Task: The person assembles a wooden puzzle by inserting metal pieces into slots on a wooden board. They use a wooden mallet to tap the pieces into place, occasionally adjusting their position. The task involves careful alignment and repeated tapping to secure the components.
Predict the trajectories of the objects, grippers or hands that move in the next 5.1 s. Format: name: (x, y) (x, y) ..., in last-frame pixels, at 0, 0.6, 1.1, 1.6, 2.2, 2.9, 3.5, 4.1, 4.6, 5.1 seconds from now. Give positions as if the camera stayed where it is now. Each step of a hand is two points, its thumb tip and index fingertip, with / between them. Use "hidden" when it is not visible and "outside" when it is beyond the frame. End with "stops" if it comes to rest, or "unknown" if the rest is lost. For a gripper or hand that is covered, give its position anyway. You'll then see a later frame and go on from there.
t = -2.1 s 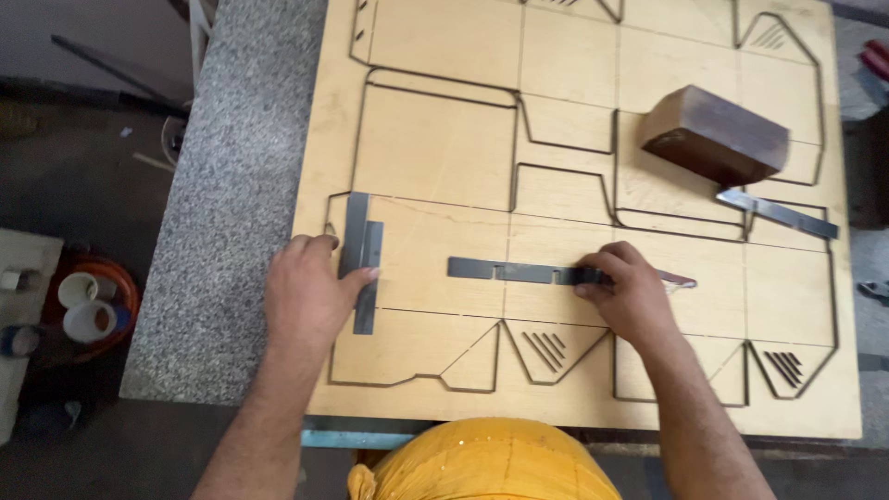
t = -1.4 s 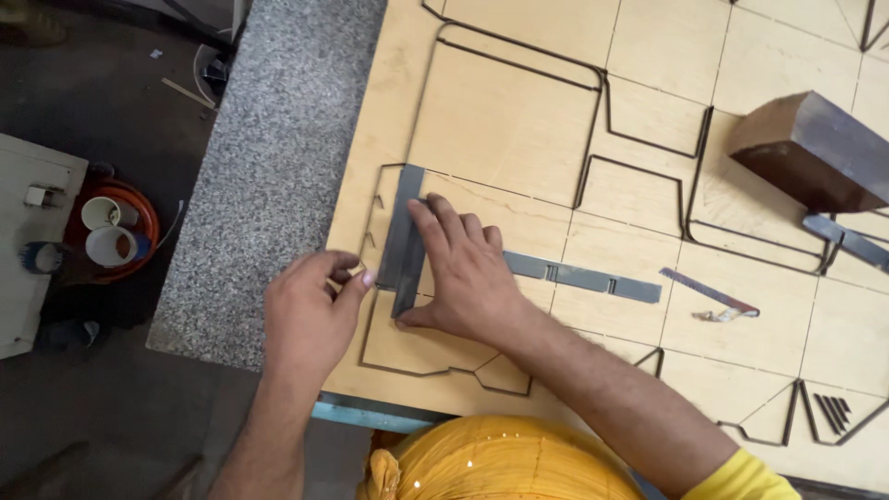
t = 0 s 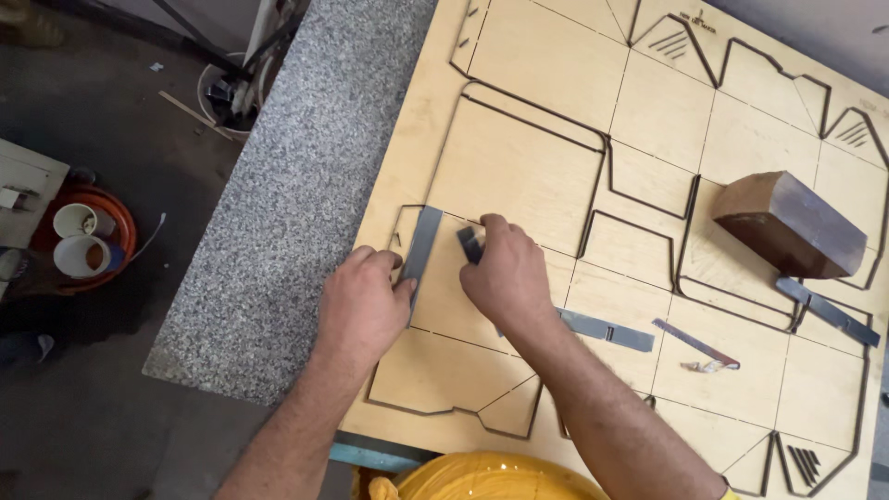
wooden block mallet: (788, 225) (788, 225) (788, 225) (788, 225) (788, 225) (788, 225) (788, 225) (788, 225) (747, 209) (745, 207)
short plain metal strip: (472, 247) (444, 276) (428, 268) (425, 262) (429, 262) (467, 275) (678, 329) (739, 312) (718, 326) (718, 326)
notched metal strip: (590, 328) (590, 328) (590, 328) (590, 328) (590, 328) (590, 328) (597, 317) (603, 308) (562, 320) (506, 311)
left hand: (410, 280)/(396, 262) (413, 269)/(401, 266) (432, 295)/(400, 274) (428, 292)/(402, 278) (429, 293)/(408, 283) (450, 308)/(444, 297) (657, 329)/(647, 304) (515, 305)/(507, 268) (492, 324)/(483, 304) (438, 291)/(433, 283)
right hand: (478, 263)/(485, 222) (446, 242)/(451, 234) (444, 246)/(405, 228) (438, 250)/(417, 238) (445, 240)/(431, 240) (483, 266)/(489, 256) (713, 346)/(709, 325) (754, 332)/(770, 300) (748, 252)/(781, 222) (747, 251)/(791, 192)

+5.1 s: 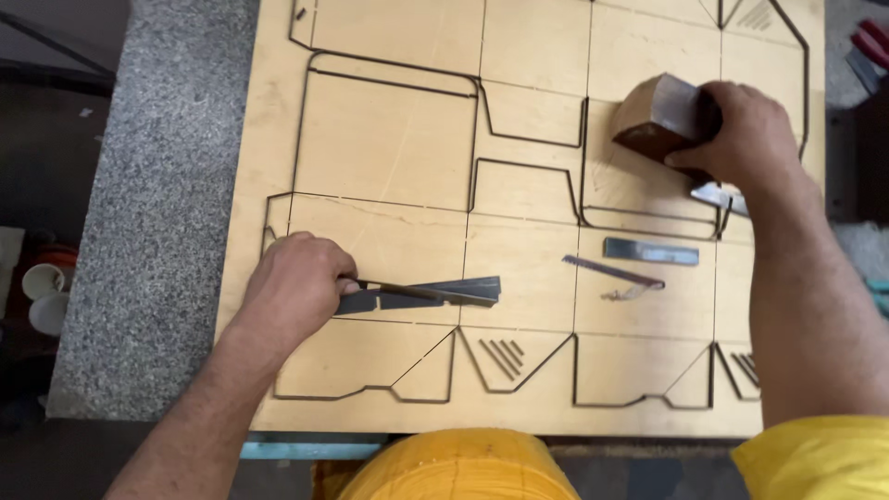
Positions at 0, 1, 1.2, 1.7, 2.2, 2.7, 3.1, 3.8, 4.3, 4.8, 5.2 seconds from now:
wooden block mallet: (667, 119) (687, 225) (645, 216) (569, 189) (596, 227) (612, 229) (608, 231) (613, 231) (611, 228) (591, 212) (513, 170)
notched metal strip: (417, 292) (412, 195) (414, 204) (406, 209) (407, 204) (346, 162) (473, 62) (426, 197) (433, 199) (430, 200) (426, 205)
left hand: (355, 285)/(350, 279) (336, 193)/(354, 192) (337, 198)/(356, 199) (335, 201)/(353, 201) (343, 199)/(352, 200) (323, 235)/(336, 193) (439, 82)/(436, 73) (385, 191)/(407, 190) (387, 196)/(412, 193) (385, 197)/(410, 197) (396, 200)/(409, 198)
right hand: (672, 165)/(703, 94) (624, 255)/(691, 203) (576, 252)/(703, 184) (510, 231)/(617, 165) (542, 263)/(657, 214) (558, 259)/(675, 220) (558, 260)/(672, 221) (560, 257)/(682, 219) (561, 260)/(676, 218) (541, 251)/(651, 199) (474, 215)/(556, 146)

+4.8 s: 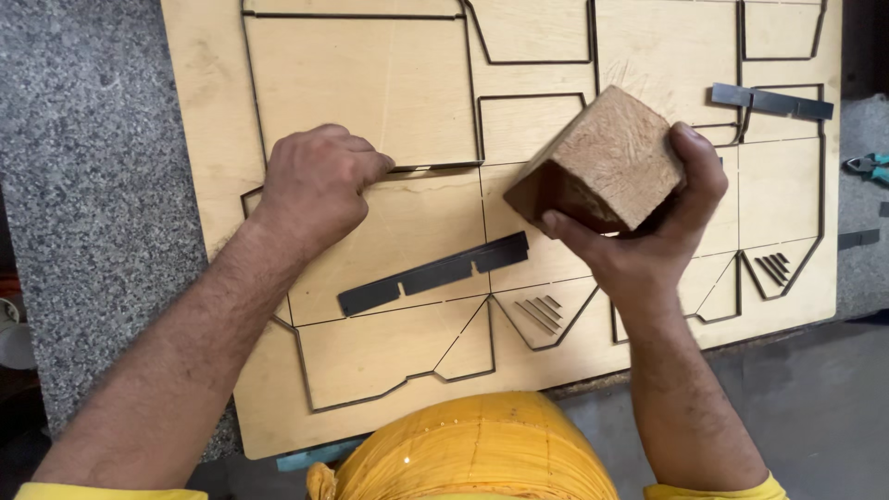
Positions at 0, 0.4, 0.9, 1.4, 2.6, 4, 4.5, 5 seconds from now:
wooden block mallet: (597, 164) (501, 129) (501, 126) (506, 129) (632, 183) (632, 194) (638, 195) (639, 208)
notched metal strip: (410, 168) (404, 174) (349, 168) (354, 169) (386, 147) stops
notched metal strip: hidden hidden hidden hidden (433, 246) (412, 294) (396, 295) (526, 250)
left hand: (357, 172)/(385, 168) (370, 173)/(385, 169) (279, 174)/(295, 153) (282, 168)/(303, 162) (370, 276)/(353, 261) (335, 307)/(350, 298) (315, 375)/(330, 342) (476, 301)/(468, 285)
right hand: (546, 218)/(679, 150) (466, 189)/(571, 102) (472, 188)/(569, 108) (471, 194)/(580, 112) (580, 228)/(718, 184) (586, 236)/(715, 199) (590, 241)/(725, 202) (589, 240)/(725, 205)

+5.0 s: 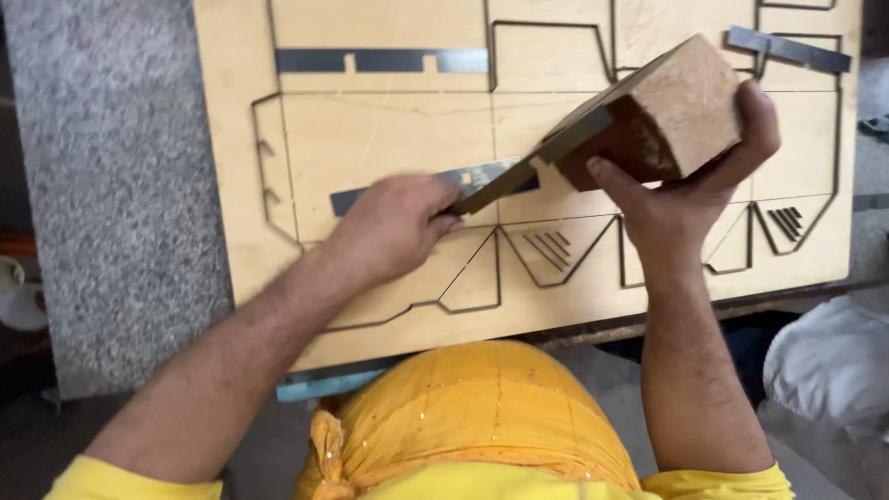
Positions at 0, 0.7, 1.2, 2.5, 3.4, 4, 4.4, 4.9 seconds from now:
wooden block mallet: (650, 114) (644, 118) (631, 182) (606, 192) (740, 223) (744, 251) (721, 239) (720, 207)
notched metal strip: (528, 164) (429, 214) (433, 215) (412, 218) (489, 95) (592, 123) (538, 129) (526, 147)
left hand: (474, 218)/(466, 203) (347, 233)/(376, 215) (353, 232)/(375, 220) (328, 221)/(355, 221) (354, 157)/(355, 143) (468, 148)/(491, 145) (407, 158)/(441, 148) (412, 172)/(445, 161)
right hand: (594, 157)/(744, 99) (588, 180)/(746, 111) (569, 234)/(739, 175) (561, 239)/(695, 182) (678, 254)/(852, 247) (680, 271)/(852, 272) (665, 266)/(843, 259) (661, 244)/(854, 220)

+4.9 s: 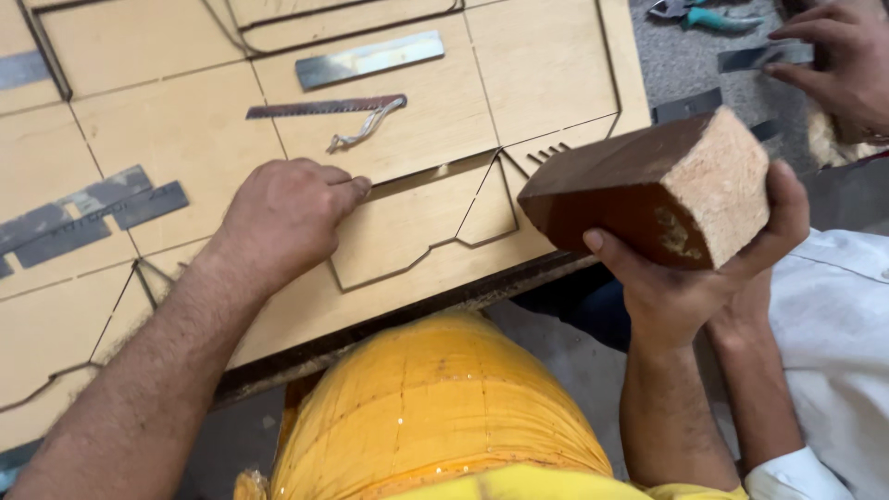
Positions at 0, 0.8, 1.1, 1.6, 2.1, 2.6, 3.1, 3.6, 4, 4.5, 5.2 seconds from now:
wooden block mallet: (650, 192) (610, 132) (593, 131) (486, 173) (383, 178) (608, 82) (597, 133) (102, 199) (199, 234) (230, 215) (168, 231)
notched metal strip: (424, 172) (428, 184) (423, 185) (382, 197) (402, 188) (422, 180) stops
left hand: (326, 204)/(362, 184) (338, 211)/(367, 201) (334, 209)/(366, 201) (348, 220)/(345, 203) (318, 286)/(286, 234) (318, 267)/(285, 222) (320, 272)/(283, 228) (313, 269)/(299, 256) (311, 272)/(305, 277) stops
right hand: (599, 237)/(785, 190) (543, 194)/(707, 130) (535, 190)/(693, 120) (446, 220)/(546, 149) (377, 223)/(409, 138) (539, 168)/(734, 50) (540, 198)/(675, 86) (210, 180)/(24, 138) (257, 224)/(132, 202) (260, 239)/(170, 189) (243, 239)/(96, 213)

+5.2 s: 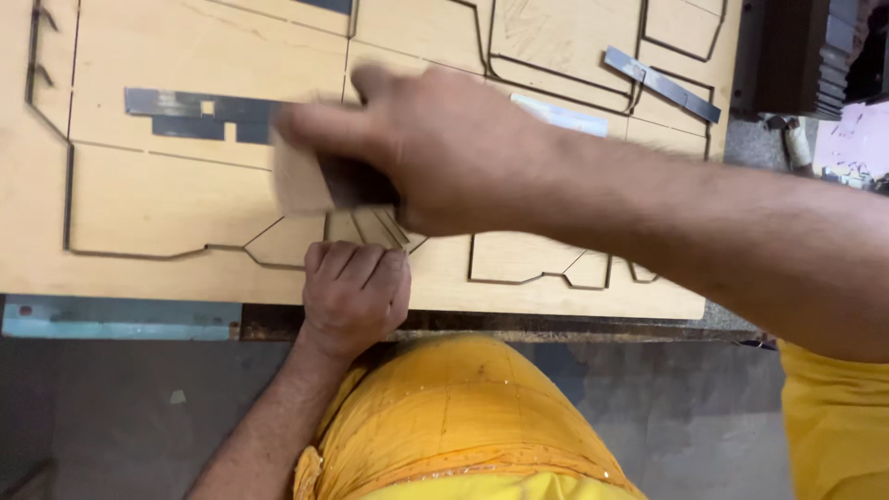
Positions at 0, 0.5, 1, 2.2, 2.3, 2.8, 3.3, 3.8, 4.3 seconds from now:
wooden block mallet: (326, 164) (342, 149) (380, 169) (644, 124) (648, 140) (564, 172) (684, 163) (750, 157) (687, 182)
left hand: (398, 251)/(394, 259) (399, 254)/(399, 260) (402, 261)/(398, 257) (382, 257)/(379, 255) (378, 260)/(374, 258) (383, 259)/(374, 245) (374, 257)/(372, 224) (366, 250)/(366, 202) (366, 249)/(362, 201)
right hand: (380, 196)/(282, 123) (399, 178)/(298, 96) (434, 193)/(348, 118) (583, 198)/(759, 108) (585, 213)/(779, 136) (528, 218)/(634, 148) (625, 211)/(762, 154) (679, 195)/(821, 144) (627, 218)/(771, 179)

